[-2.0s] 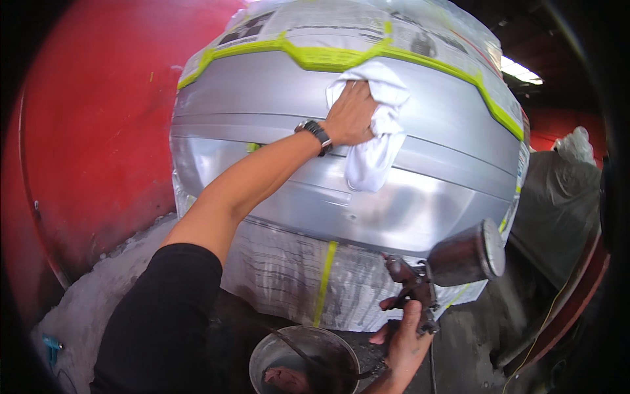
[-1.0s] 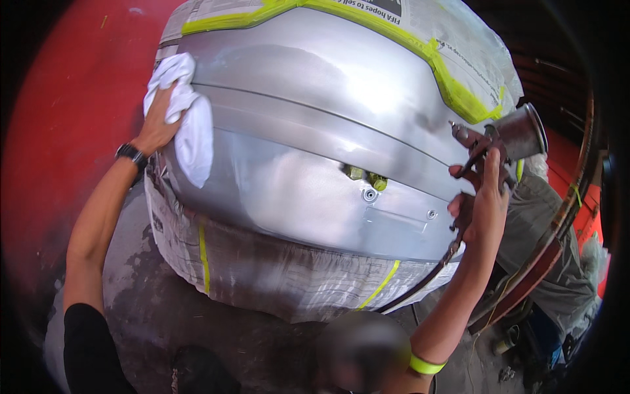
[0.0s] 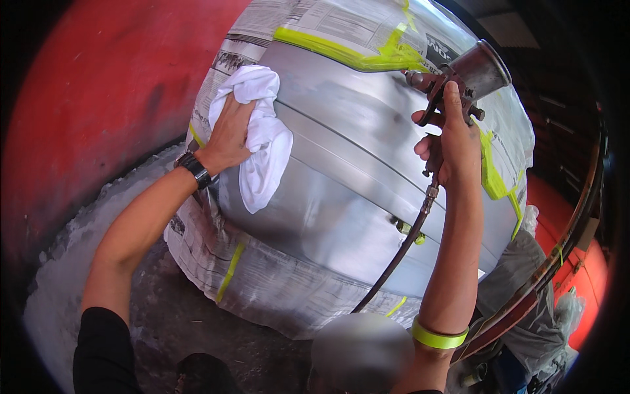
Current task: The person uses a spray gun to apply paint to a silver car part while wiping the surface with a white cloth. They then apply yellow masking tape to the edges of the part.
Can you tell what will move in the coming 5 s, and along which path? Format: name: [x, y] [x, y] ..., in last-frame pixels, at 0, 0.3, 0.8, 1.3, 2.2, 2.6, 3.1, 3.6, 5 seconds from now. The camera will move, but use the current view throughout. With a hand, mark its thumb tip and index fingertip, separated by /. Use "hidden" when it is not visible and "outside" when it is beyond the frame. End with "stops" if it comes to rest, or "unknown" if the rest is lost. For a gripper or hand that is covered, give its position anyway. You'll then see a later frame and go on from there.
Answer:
white cloth: [258, 133] [255, 119] [314, 94] [327, 81] [324, 66] [329, 80] [330, 80] [329, 73] [343, 142]
metal spray gun with hose: [449, 87] [458, 109] [458, 148] [467, 195] [457, 203] [457, 205] [455, 210] [446, 213] [451, 111]
left hand: [260, 135]/[262, 90] [249, 106]/[249, 81] [361, 57]/[329, 44] [389, 58]/[373, 42] [388, 55]/[379, 38] [398, 62]/[382, 42] [389, 60]/[379, 39] [393, 58]/[379, 37] [383, 155]/[401, 118]
right hand: [451, 82]/[431, 98] [462, 108]/[435, 117] [470, 155]/[430, 152] [474, 205]/[436, 203] [466, 213]/[425, 217] [463, 217]/[425, 219] [460, 222]/[424, 220] [453, 224]/[418, 224] [454, 113]/[423, 122]

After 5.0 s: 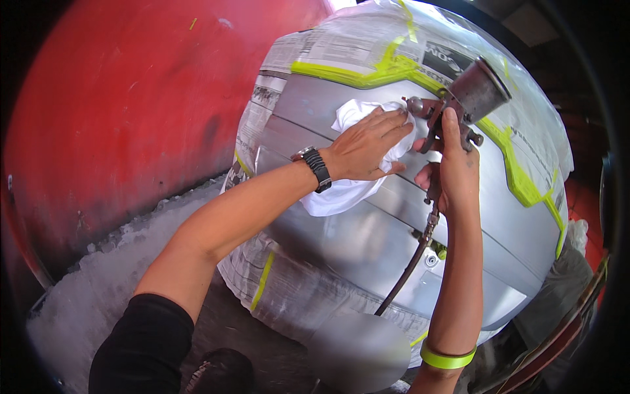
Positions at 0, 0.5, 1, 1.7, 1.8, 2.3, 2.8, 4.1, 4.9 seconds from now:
white cloth: [359, 158] [284, 132] [326, 148] [305, 141] [303, 142] [346, 166] [319, 152] [295, 138] [303, 153]
metal spray gun with hose: [451, 109] [435, 111] [415, 103] [423, 114] [422, 113] [409, 106] [376, 79] [333, 65] [402, 101]
left hand: [400, 167]/[411, 128] [309, 94]/[301, 76] [364, 122]/[348, 94] [337, 105]/[324, 79] [336, 105]/[324, 80] [389, 161]/[386, 123] [357, 138]/[350, 105] [314, 93]/[298, 77] [336, 125]/[322, 98]
right hand: [449, 109]/[429, 127] [436, 114]/[419, 133] [415, 104]/[401, 127] [427, 116]/[411, 138] [424, 117]/[409, 139] [404, 108]/[397, 132] [365, 82]/[366, 116] [318, 65]/[324, 88] [391, 100]/[386, 124]

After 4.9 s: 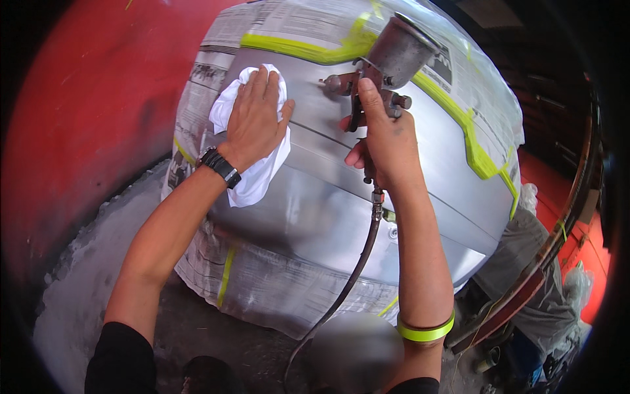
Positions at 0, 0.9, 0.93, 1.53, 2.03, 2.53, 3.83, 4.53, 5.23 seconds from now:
white cloth: [252, 136] [364, 148] [367, 149] [416, 189] [279, 137] [234, 185] [227, 179] [231, 186] [228, 187]
metal spray gun with hose: [372, 81] [504, 173] [505, 177] [488, 218] [463, 210] [411, 180] [275, 102] [489, 224] [466, 208]
left hand: [288, 103]/[273, 73] [403, 144]/[412, 112] [405, 145]/[414, 113] [444, 212]/[456, 188] [322, 106]/[309, 73] [244, 139]/[217, 124] [254, 154]/[238, 127] [249, 193]/[243, 163] [248, 200]/[242, 171]
right hand: [364, 80]/[351, 103] [501, 169]/[484, 182] [502, 174]/[486, 186] [497, 222]/[481, 218] [472, 220]/[445, 220] [415, 189]/[395, 192] [272, 111]/[267, 143] [489, 229]/[474, 238] [468, 214]/[451, 227]

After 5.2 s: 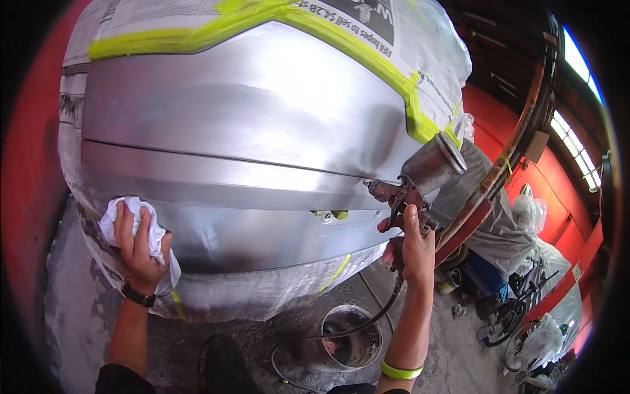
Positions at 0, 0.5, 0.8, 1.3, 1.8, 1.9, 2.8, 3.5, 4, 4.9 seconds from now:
white cloth: [138, 232] [138, 231] [141, 234] [148, 234] [150, 235] [151, 235] [232, 184] [320, 189] [166, 166] [191, 172]
metal spray gun with hose: [409, 191] [369, 180] [325, 169] [229, 141] [139, 125] [135, 125] [379, 204] [455, 225] [465, 205] [437, 193]
left hand: [162, 234]/[143, 208] [171, 232]/[149, 206] [171, 229]/[152, 204] [180, 230]/[160, 204] [185, 231]/[162, 203] [184, 231]/[161, 203] [277, 187]/[291, 141] [347, 195]/[371, 173] [190, 165]/[196, 120] [211, 177]/[221, 129]
right hand: [413, 202]/[392, 209] [368, 196]/[349, 201] [320, 190]/[308, 201] [216, 169]/[224, 190] [126, 155]/[150, 189] [121, 152]/[145, 188] [377, 226]/[356, 223] [452, 232]/[438, 230] [463, 203]/[452, 208] [440, 198]/[421, 202]

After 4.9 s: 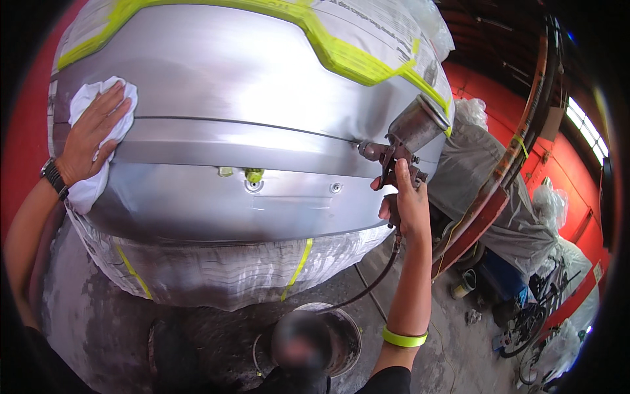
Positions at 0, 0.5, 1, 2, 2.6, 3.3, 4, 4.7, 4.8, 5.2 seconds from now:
white cloth: [98, 136] [95, 132] [127, 124] [333, 149] [331, 181] [261, 152] [364, 159] [356, 177] [368, 170] [370, 160]
metal spray gun with hose: [400, 152] [344, 130] [275, 122] [449, 176] [445, 182] [431, 173] [455, 195] [511, 205] [505, 203] [466, 183]
left hand: [113, 139]/[124, 100] [116, 140]/[128, 100] [158, 147]/[175, 90] [347, 162]/[378, 140] [373, 170]/[390, 147] [301, 144]/[324, 113] [386, 160]/[400, 151] [397, 161]/[399, 151] [398, 161]/[404, 149] [388, 151]/[403, 145]
right hand: [402, 156]/[381, 167] [345, 137]/[330, 157] [274, 134]/[267, 150] [448, 177]/[434, 182] [451, 182]/[430, 181] [441, 178]/[413, 180] [457, 199]/[443, 202] [508, 217]/[505, 220] [501, 215]/[499, 220] [471, 184]/[457, 189]

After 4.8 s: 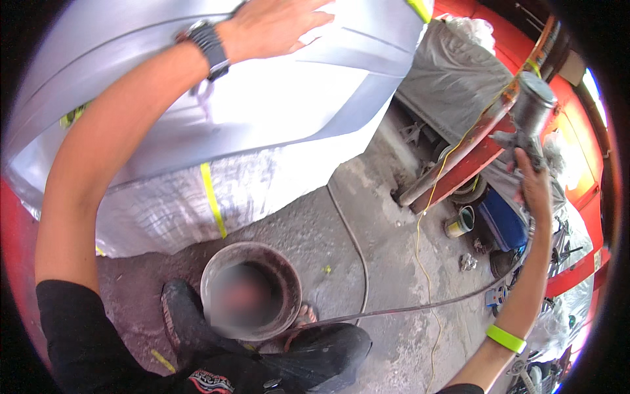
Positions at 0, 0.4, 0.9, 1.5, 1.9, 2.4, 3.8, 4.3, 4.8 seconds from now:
white cloth: [264, 54] [264, 40] [271, 37] [281, 40] [309, 43] [397, 29] [350, 64] [365, 67] [193, 69]
metal spray gun with hose: [527, 133] [466, 90] [450, 70] [438, 58] [445, 65] [449, 133] [436, 148] [443, 134] [444, 77]
left hand: [318, 34]/[328, 15] [304, 24]/[332, 13] [300, 19]/[331, 10] [320, 29]/[348, 18] [356, 35]/[377, 24] [402, 55]/[407, 45] [397, 46]/[396, 43] [406, 55]/[403, 52] [206, 29]/[224, 7]
right hand: [520, 149]/[516, 157] [474, 92]/[452, 98] [456, 70]/[436, 76] [446, 63]/[422, 68] [460, 73]/[428, 67] [458, 145]/[435, 139] [442, 164]/[421, 155] [449, 145]/[430, 141] [454, 79]/[431, 79]

